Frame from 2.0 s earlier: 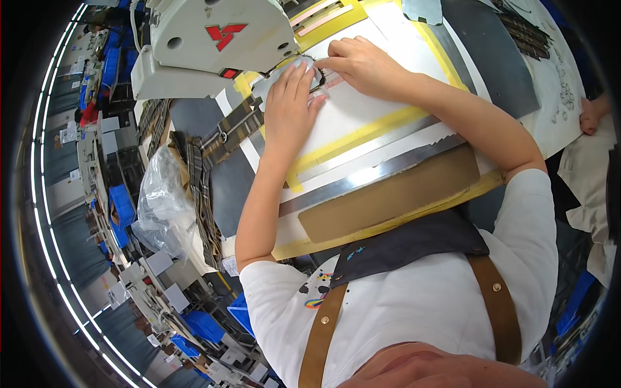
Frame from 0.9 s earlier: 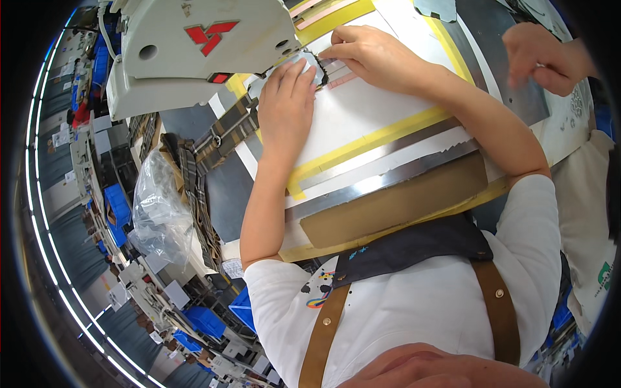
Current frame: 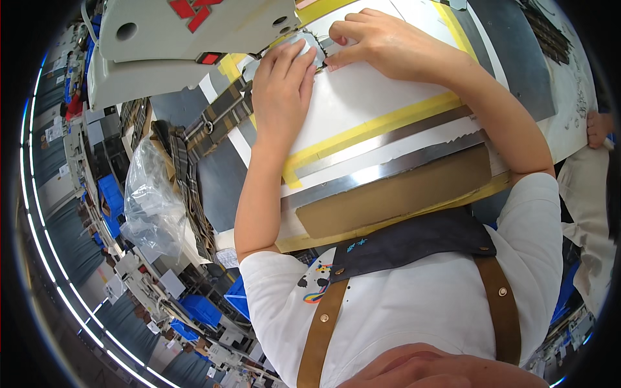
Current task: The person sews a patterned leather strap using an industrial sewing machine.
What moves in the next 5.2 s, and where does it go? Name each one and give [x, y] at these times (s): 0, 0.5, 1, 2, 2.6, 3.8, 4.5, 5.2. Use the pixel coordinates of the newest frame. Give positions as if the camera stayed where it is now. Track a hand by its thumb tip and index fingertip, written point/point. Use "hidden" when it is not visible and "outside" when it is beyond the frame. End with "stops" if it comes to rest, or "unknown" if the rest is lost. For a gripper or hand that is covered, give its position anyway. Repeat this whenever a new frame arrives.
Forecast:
right hand: [356, 60]/[339, 60] [356, 61]/[338, 63] [359, 58]/[336, 62] [355, 58]/[338, 61] [351, 52]/[320, 45] [343, 60]/[325, 46] [337, 61]/[322, 49] [334, 63]/[324, 48]

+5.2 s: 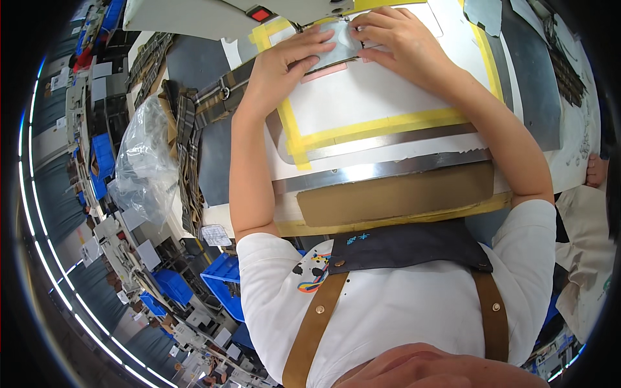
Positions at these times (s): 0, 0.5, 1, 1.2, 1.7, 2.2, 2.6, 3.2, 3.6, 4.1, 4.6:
left hand: [312, 61]/[333, 45] [300, 59]/[329, 47] [299, 58]/[328, 48] [312, 57]/[333, 45] [336, 60]/[343, 44] [337, 60]/[347, 44] [337, 64]/[350, 50] [339, 61]/[353, 48] [343, 64]/[352, 46] [338, 67]/[348, 45] [331, 61]/[340, 44]

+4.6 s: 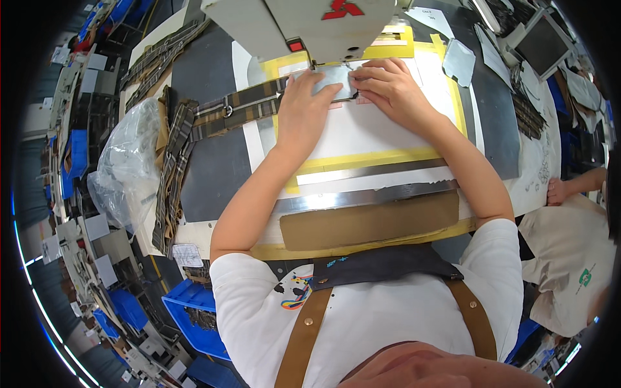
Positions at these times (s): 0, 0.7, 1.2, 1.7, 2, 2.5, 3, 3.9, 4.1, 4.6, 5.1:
plaid strap with metal buckle: [229, 112] [229, 110] [230, 109] [228, 106] [229, 103] [229, 98] [228, 93] [226, 85] [227, 88] [227, 89] [229, 95]
small silver template plate: [326, 84] [328, 84] [327, 83] [326, 80] [327, 76] [325, 74] [325, 71] [322, 64] [323, 66] [322, 67] [323, 71]
left hand: [328, 100]/[338, 86] [330, 97]/[338, 87] [330, 96]/[337, 86] [329, 90]/[336, 80] [328, 87]/[332, 78] [328, 81]/[331, 73] [325, 76]/[328, 70] [322, 66]/[313, 62] [323, 67]/[313, 65] [325, 72]/[323, 66] [326, 78]/[328, 71]
right hand: [365, 96]/[357, 84] [363, 97]/[359, 86] [362, 96]/[364, 89] [360, 91]/[360, 83] [358, 88]/[358, 80] [357, 77]/[354, 70] [355, 75]/[351, 65] [346, 65]/[349, 57] [347, 68]/[350, 60] [349, 70]/[348, 62] [350, 74]/[352, 71]

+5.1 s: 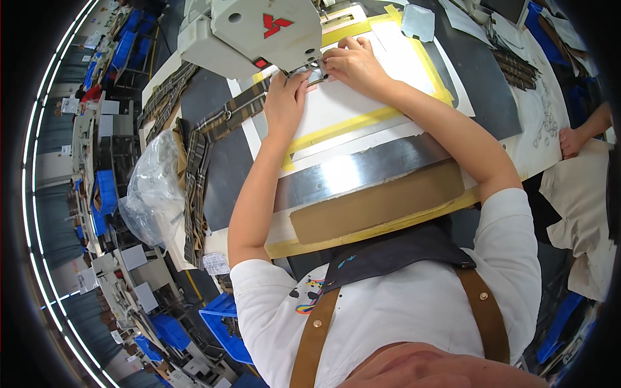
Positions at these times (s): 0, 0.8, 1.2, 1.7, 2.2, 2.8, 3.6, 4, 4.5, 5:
plaid strap with metal buckle: [228, 114] [229, 121] [231, 124] stops
left hand: [308, 82]/[308, 75] [307, 88]/[311, 79] [310, 94]/[313, 83] [310, 95]/[314, 85] [308, 98]/[311, 87] [282, 80]/[269, 74] [331, 101]/[320, 77] [326, 100]/[324, 82] [330, 102]/[324, 80] [313, 101]/[327, 81]
right hand: [328, 73]/[330, 70] [331, 81]/[330, 76] [333, 84]/[332, 80] [333, 88]/[336, 84] [333, 87]/[332, 84] [334, 88]/[331, 83] [348, 61]/[352, 43] [361, 64]/[345, 61] stops

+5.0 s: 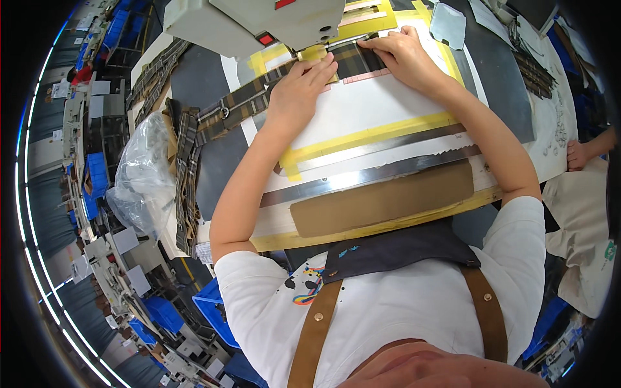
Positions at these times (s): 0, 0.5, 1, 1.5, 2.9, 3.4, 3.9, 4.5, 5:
left hand: [319, 85]/[335, 65] [321, 85]/[336, 64] [326, 84]/[336, 62] [318, 83]/[335, 63] [316, 85]/[345, 63] [312, 87]/[343, 64] [314, 87]/[348, 68] [314, 88]/[350, 67] [315, 91]/[345, 74]
right hand: [376, 49]/[362, 43] [379, 51]/[363, 45] [384, 49]/[366, 42] [400, 58]/[379, 51] [370, 61]/[345, 51] [403, 65]/[367, 56] [415, 72]/[381, 59] [399, 71]/[377, 58] [355, 69]/[337, 54]

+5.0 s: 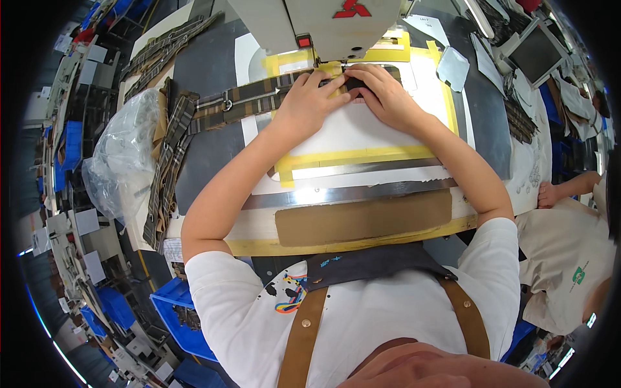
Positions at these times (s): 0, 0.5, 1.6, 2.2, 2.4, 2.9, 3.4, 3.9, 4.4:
left hand: [319, 104]/[351, 93] [324, 101]/[342, 84] [324, 103]/[339, 88] [321, 101]/[338, 87] [319, 101]/[339, 88] [314, 99]/[327, 85] [315, 97]/[329, 83] [312, 90]/[327, 76] [309, 85]/[326, 72]

